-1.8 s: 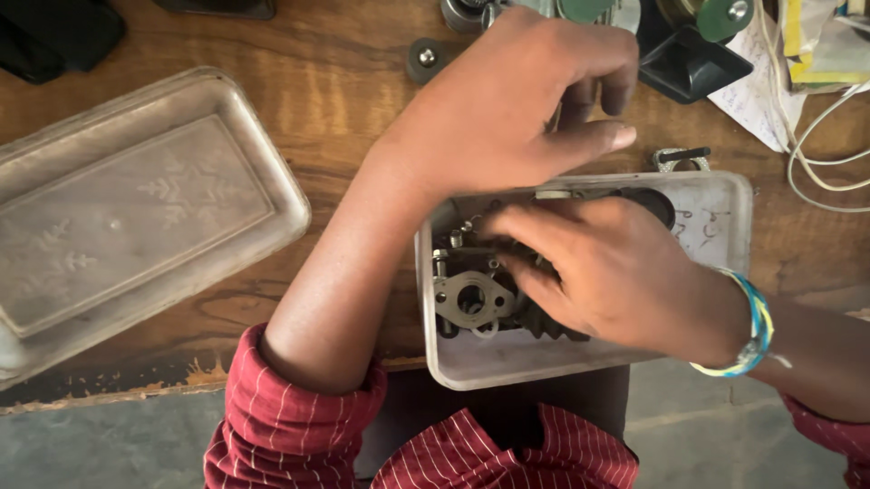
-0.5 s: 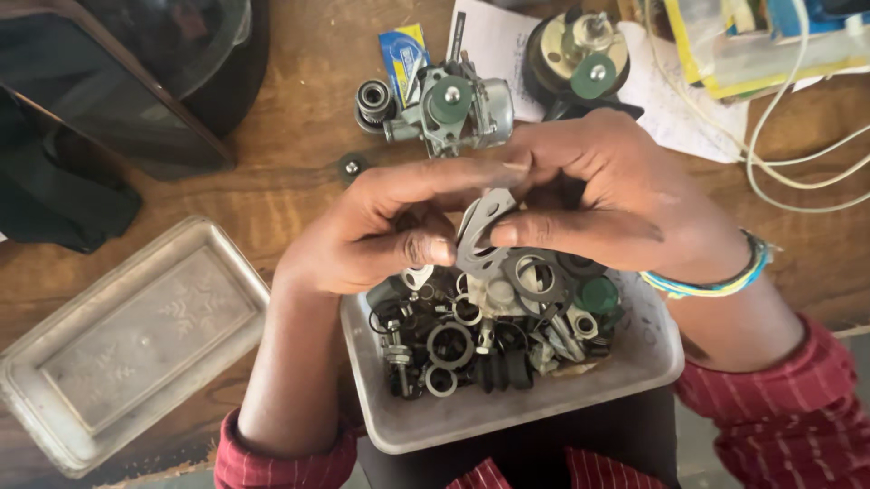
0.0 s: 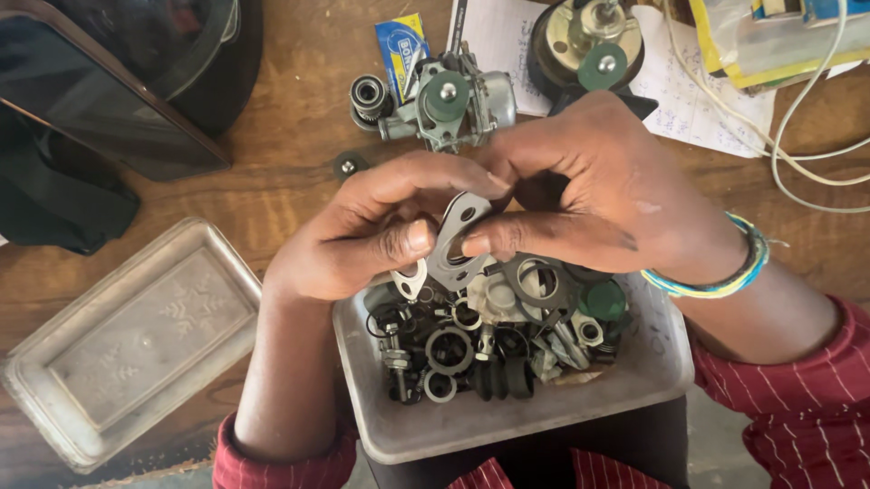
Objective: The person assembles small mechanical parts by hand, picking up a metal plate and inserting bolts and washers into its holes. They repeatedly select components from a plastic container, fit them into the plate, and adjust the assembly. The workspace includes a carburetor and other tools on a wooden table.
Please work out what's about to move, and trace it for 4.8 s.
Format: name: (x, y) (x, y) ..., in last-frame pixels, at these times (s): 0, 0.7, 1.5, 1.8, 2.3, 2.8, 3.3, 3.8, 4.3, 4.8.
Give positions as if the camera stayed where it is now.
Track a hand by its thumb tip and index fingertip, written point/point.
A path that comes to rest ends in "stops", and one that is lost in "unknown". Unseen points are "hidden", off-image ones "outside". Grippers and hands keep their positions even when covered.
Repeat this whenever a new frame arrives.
silver metal flange plate: (458, 240) (456, 247) (393, 183) (386, 181) (459, 267) (381, 166) (366, 158) (399, 164) (414, 170) (416, 175)
small thin oval gasket: (409, 276) (401, 266) hidden hidden hidden (484, 189) (471, 308) (423, 287) stops
left hand: (429, 235)/(478, 184) (428, 303)/(480, 192) (364, 243)/(388, 100) (350, 237)/(370, 97) (407, 307)/(385, 169) (372, 218)/(345, 92) (371, 209)/(335, 90) (386, 223)/(350, 106) (433, 237)/(386, 113) (423, 235)/(363, 108)
right hand: (474, 255)/(491, 208) (468, 263)/(506, 218) (487, 312)/(494, 271) (546, 336)/(521, 317) (491, 296)/(493, 281) (508, 214)/(516, 209) (526, 313)/(525, 287) (522, 311)/(499, 277) (515, 333)/(488, 304) (442, 330)/(406, 284)

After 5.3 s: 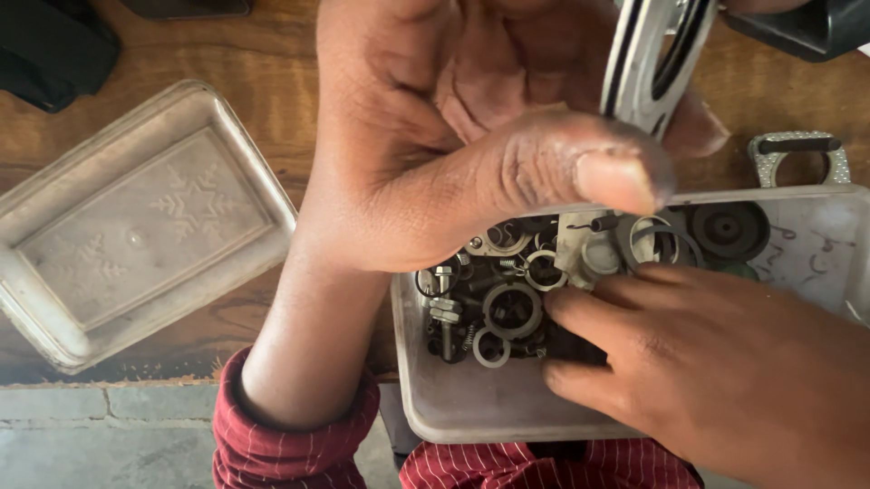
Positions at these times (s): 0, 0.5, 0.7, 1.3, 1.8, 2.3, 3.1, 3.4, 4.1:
silver metal flange plate: (659, 57) (623, 59) (597, 64) (601, 61) (574, 33) (615, 39) (633, 47) (645, 48) (674, 31)
black ribbed rubber boot: (545, 347) (510, 340) stops
left hand: (647, 209)/outside (585, 198)/outside (570, 176)/outside (550, 165)/outside (568, 176)/outside (599, 164)/outside (564, 173)/outside (583, 175)/outside (658, 146)/outside
right hand: (630, 399)/(596, 373) (646, 372)/(601, 319) (663, 400)/(651, 377) (625, 397)/(613, 377) (604, 381)/(629, 370) (605, 365)/(618, 352) (617, 352)/(577, 310) (630, 344)/(567, 317) (637, 354)/(569, 327)

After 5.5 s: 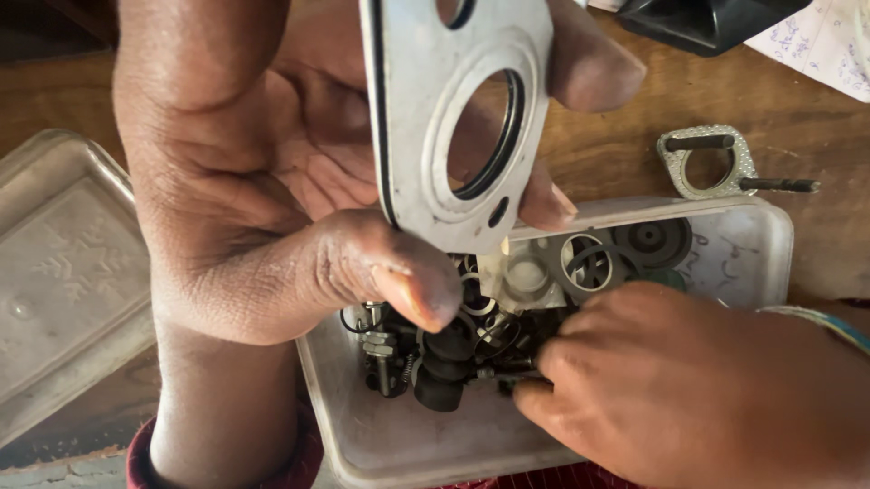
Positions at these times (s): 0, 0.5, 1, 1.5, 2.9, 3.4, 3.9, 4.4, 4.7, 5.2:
silver metal flange plate: (462, 115) (465, 97) (447, 85) (459, 88) (407, 40) (429, 53) (452, 69) (472, 84) stops
long silver bolt: (508, 372) (481, 403) (482, 344) (483, 360) (513, 234) (438, 320) (421, 298) stops
left hand: (466, 207)/outside (430, 253)/outside (408, 239)/outside (428, 244)/outside (402, 219)/outside (433, 198)/outside (421, 187)/outside (445, 195)/outside (449, 188)/outside (440, 188)/outside
right hand: (588, 440)/(576, 401) (539, 417)/(486, 382) (538, 382)/(505, 340) (511, 379)/(483, 342) (485, 328)/(502, 317) (521, 378)/(508, 347) (537, 349)/(497, 322) (529, 346)/(475, 318) (549, 340)/(526, 319) (528, 342)/(506, 316)

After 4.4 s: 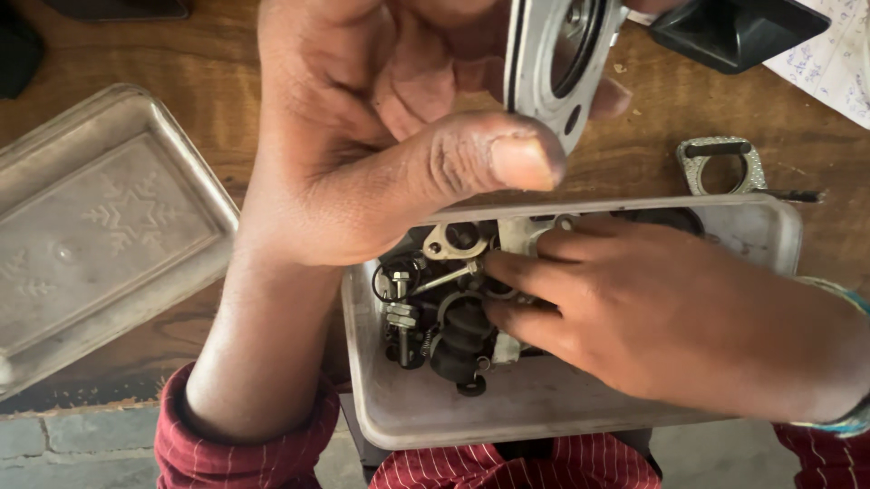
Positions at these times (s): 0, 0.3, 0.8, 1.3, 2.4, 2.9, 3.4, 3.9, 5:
silver metal flange plate: (564, 57) (565, 57) (568, 55) outside outside (547, 4) (544, 21) (553, 17) outside
brownish hex bolt: hidden hidden hidden hidden (508, 315) (518, 302) (516, 300) hidden (609, 161)
left hand: (533, 152)/outside (537, 146)/outside (531, 144)/outside (532, 144)/outside (525, 152)/outside (527, 134)/outside (517, 139)/outside (524, 139)/outside (524, 159)/outside
right hand: (552, 332)/(501, 302) (568, 331)/(545, 310) (553, 326)/(535, 300) (595, 305)/(604, 271) (541, 345)/(548, 284) (546, 327)/(529, 286) (535, 334)/(528, 276) (568, 320)/(562, 305) (735, 179)/(756, 151)

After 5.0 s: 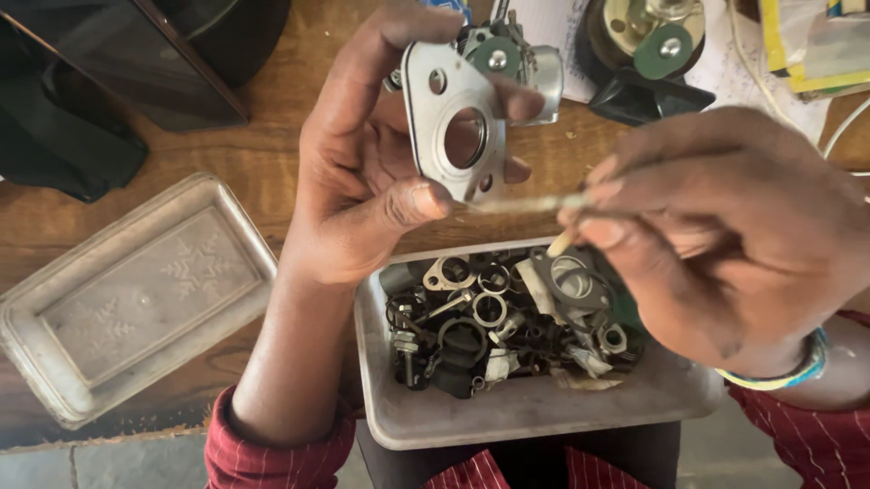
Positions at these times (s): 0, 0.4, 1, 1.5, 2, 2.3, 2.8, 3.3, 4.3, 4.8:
silver metal flange plate: (455, 125) (473, 150) (465, 149) (457, 141) (455, 133) (448, 144) (449, 141) (459, 148) (477, 153) (481, 150)
brownish hex bolt: (523, 205) (539, 207) (516, 202) (508, 200) (499, 191) (493, 201) (499, 199) (509, 204) (505, 189) (509, 188)
left hand: (443, 206)/(443, 24) (455, 227)/(443, 51) (460, 230)/(429, 52) (438, 214)/(382, 23) (434, 198)/outside (436, 203)/(375, 8) (445, 206)/(329, 19) (445, 198)/(341, 42) (459, 214)/(411, 62) (460, 207)/(421, 66)
right hand: (600, 212)/(608, 194) (566, 215)/(605, 180) (575, 201)/(558, 196) (531, 240)/(534, 186) (512, 327)/(492, 305) (559, 400)/(570, 382) (591, 414)/(592, 404) (543, 370)/(551, 351) (540, 320)/(498, 291) (539, 343)/(509, 317)

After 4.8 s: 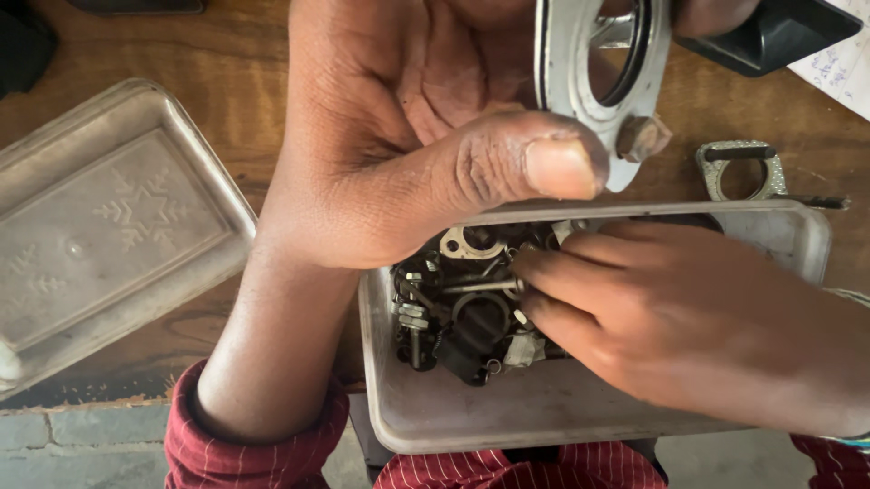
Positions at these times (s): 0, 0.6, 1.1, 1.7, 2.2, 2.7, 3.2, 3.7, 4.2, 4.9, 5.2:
silver metal flange plate: (605, 68) (615, 64) (617, 62) (596, 57) (600, 51) (573, 37) (568, 29) (586, 24) (633, 173) (614, 200) (617, 199)
brownish hex bolt: (643, 137) (648, 139) (649, 135) (640, 137) (647, 140) (607, 129) (607, 128) (621, 132) (616, 251) (533, 198) (528, 198)
steel hex bolt: hidden hidden hidden hidden hidden hidden hidden (546, 328) (720, 163) (640, 148) (632, 149)
left hand: (561, 163)/outside (578, 161)/outside (567, 155)/outside (562, 174)/outside (573, 154)/outside (533, 133)/outside (538, 124)/outside (561, 113)/outside (583, 272)/(685, 11) (549, 283)/(630, 94) (544, 289)/(632, 106)
right hand: (575, 328)/(541, 295) (566, 354)/(503, 321) (582, 348)/(511, 308) (589, 331)/(537, 289) (594, 339)/(583, 319) (585, 330)/(589, 319) (588, 333)/(584, 323) (584, 335)/(539, 310) (775, 204)/(821, 148) (674, 189)/(753, 138) (669, 190)/(750, 125)

